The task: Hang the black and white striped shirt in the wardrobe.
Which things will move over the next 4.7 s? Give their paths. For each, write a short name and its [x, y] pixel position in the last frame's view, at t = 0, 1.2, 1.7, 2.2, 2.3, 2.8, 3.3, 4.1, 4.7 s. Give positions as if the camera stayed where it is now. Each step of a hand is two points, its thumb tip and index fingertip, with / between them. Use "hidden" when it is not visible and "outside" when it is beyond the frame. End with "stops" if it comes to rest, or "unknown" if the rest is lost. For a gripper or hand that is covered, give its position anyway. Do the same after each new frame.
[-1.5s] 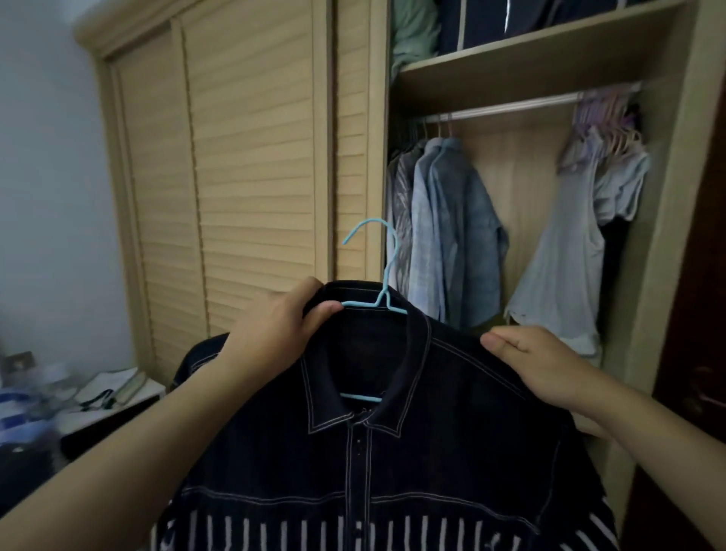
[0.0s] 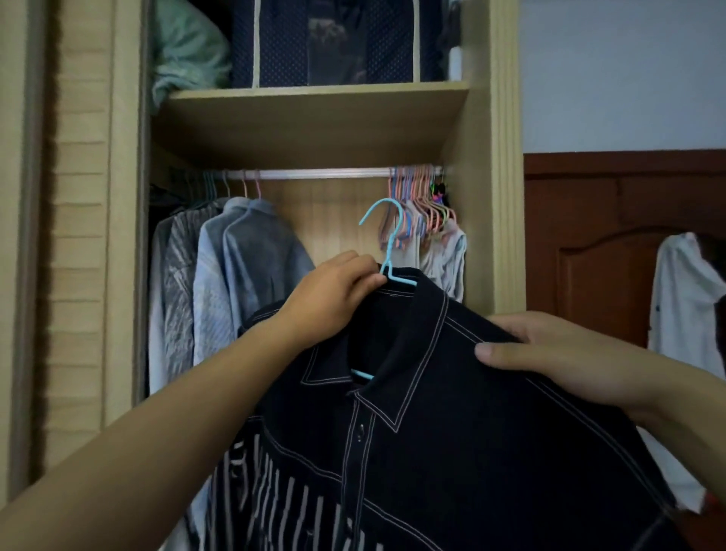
black shirt with wide white stripes: [420, 443] [323, 344] [311, 320] [292, 301] [290, 302] [319, 326] [323, 334] [308, 327] [254, 334]
light blue hanger: [388, 268] [319, 214] [299, 195] [287, 174] [295, 181] [301, 201] [306, 212] [272, 204] [244, 197]
left hand: [381, 274]/[373, 285] [289, 334]/[298, 329] [300, 311]/[311, 317] [268, 263]/[291, 283] [265, 261]/[284, 279] [309, 399]/[300, 374] [337, 429]/[334, 427] [283, 384]/[285, 384] [262, 324]/[276, 324]
right hand: [471, 347]/[453, 358] [339, 233]/[353, 229] [307, 210]/[316, 204] [294, 187]/[301, 185] [300, 194]/[307, 192] [313, 217]/[324, 207] [349, 234]/[357, 229] [346, 231]/[353, 230] [236, 216]/[239, 217]

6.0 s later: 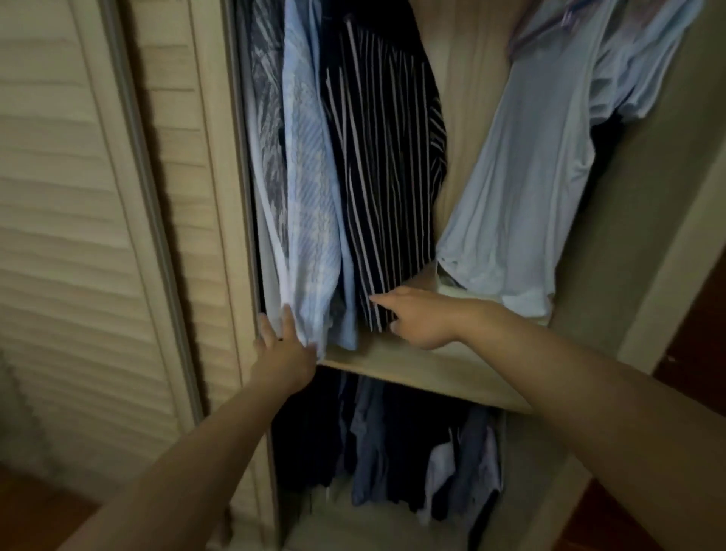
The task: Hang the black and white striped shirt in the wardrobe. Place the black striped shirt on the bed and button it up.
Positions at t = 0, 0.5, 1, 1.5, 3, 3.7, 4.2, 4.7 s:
left hand: [317, 337]/[291, 313] outside unknown
right hand: [392, 320]/[372, 291] outside unknown

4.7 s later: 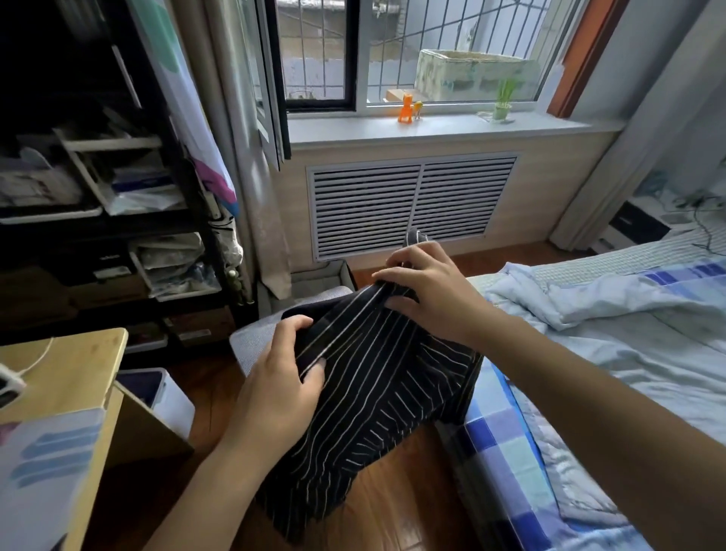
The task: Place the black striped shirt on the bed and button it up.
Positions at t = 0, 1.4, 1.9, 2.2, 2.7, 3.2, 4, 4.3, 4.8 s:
black pinstriped shirt: [369, 392] outside hidden hidden hidden hidden hidden hidden outside
left hand: [321, 358]/[315, 319] outside unknown

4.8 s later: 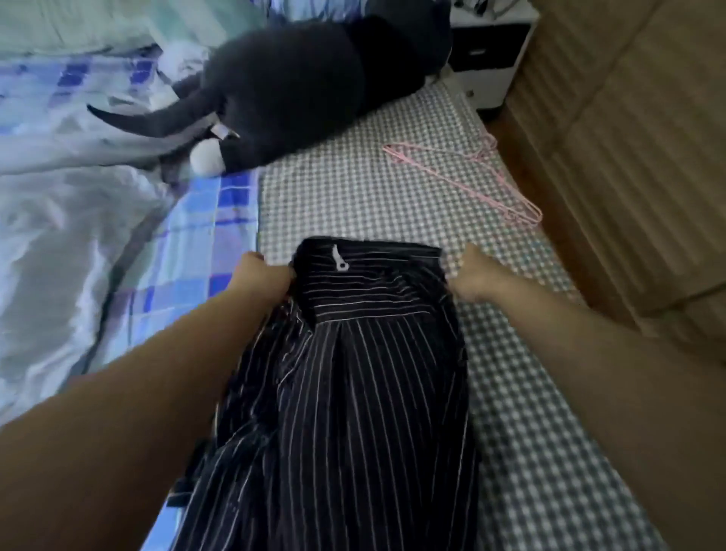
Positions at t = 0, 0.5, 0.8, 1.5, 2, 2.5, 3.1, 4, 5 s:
black pinstriped shirt: [352, 409] [353, 374] [350, 373] [345, 374] [352, 374] [340, 380] [356, 384] [336, 406] [343, 391]
pink hanger: [471, 176] [471, 176] [468, 169] [428, 206] [411, 205] [395, 246] [374, 285] [316, 267] [280, 270]
left hand: [296, 282]/[283, 275] [316, 309]/[275, 307] [315, 310]/[276, 309] [317, 311]/[276, 310] [321, 326]/[295, 307] [242, 264]/[246, 297] [295, 346]/[296, 330] [101, 349]/[99, 333] [277, 292]/[273, 300]
right hand: [447, 280]/[446, 259] [470, 216]/[470, 198] [496, 206]/[492, 194] [455, 252]/[454, 250] [433, 191]/[431, 209] [422, 228]/[406, 237] [374, 272]/[367, 280] [322, 249]/[314, 249] [468, 231]/[468, 248]

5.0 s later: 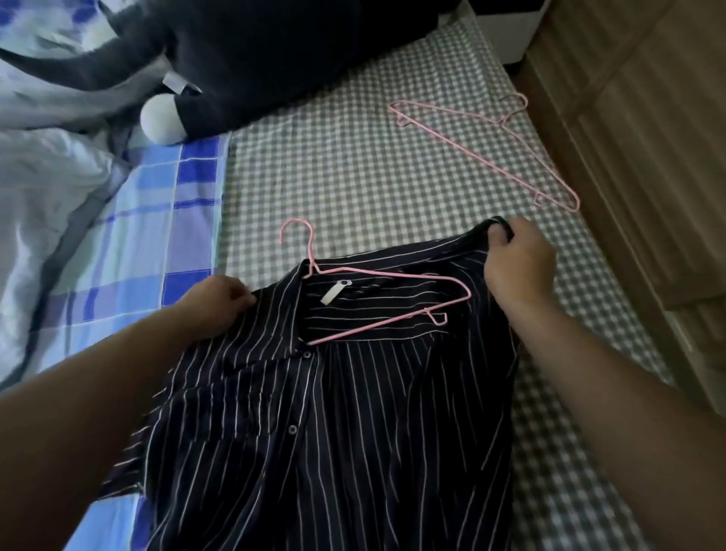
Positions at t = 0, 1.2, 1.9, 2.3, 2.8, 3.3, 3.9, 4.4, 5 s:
black pinstriped shirt: [335, 415] [294, 421] [301, 452] [296, 491] outside [309, 549] [297, 521] [293, 545] outside
left hand: [252, 298]/[247, 308] [200, 311]/[178, 280] [236, 439]/[203, 390] outside outside outside outside outside outside
right hand: [499, 224]/[497, 246] [312, 374]/[322, 318] [283, 363]/[298, 312] [398, 527]/[437, 449] outside outside outside outside [356, 523]/[349, 533]

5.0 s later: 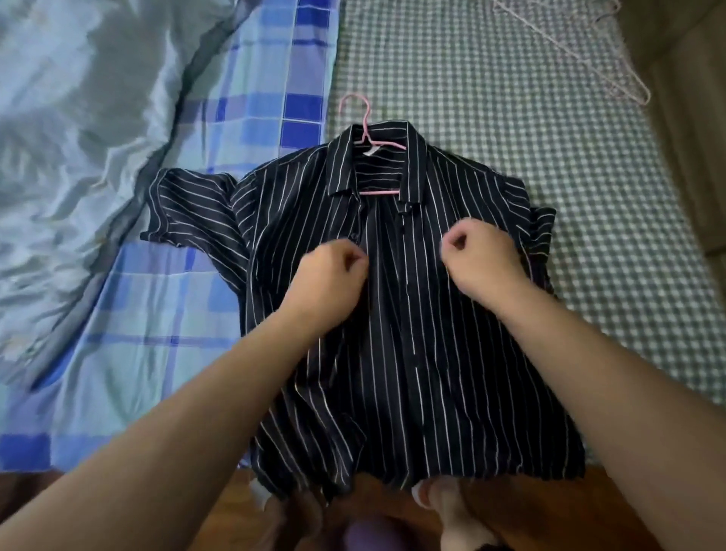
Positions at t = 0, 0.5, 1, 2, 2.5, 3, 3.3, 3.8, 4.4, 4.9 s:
black pinstriped shirt: [391, 312] [373, 293] [388, 334] [389, 435] [383, 390] [401, 421] [399, 419] [391, 418] [383, 427] [387, 424]
pink hanger: [370, 145] [370, 145] [370, 145] [421, 236] [398, 254] stops
left hand: [363, 254]/[369, 260] [352, 202]/[355, 199] [379, 258]/[377, 254] [381, 349]/[376, 337] [363, 315]/[371, 307] [382, 331]/[382, 332] [393, 348]/[388, 349] [373, 352]/[386, 350] [380, 350]/[385, 345] [390, 358]/[386, 352]
right hand: [449, 247]/[443, 253] [394, 206]/[425, 176] [410, 247]/[413, 223] [421, 205]/[401, 217] [425, 248]/[435, 259] [447, 317]/[440, 320] [439, 332]/[429, 334] [430, 349]/[422, 332] [408, 369]/[406, 358] [391, 364]/[391, 357]

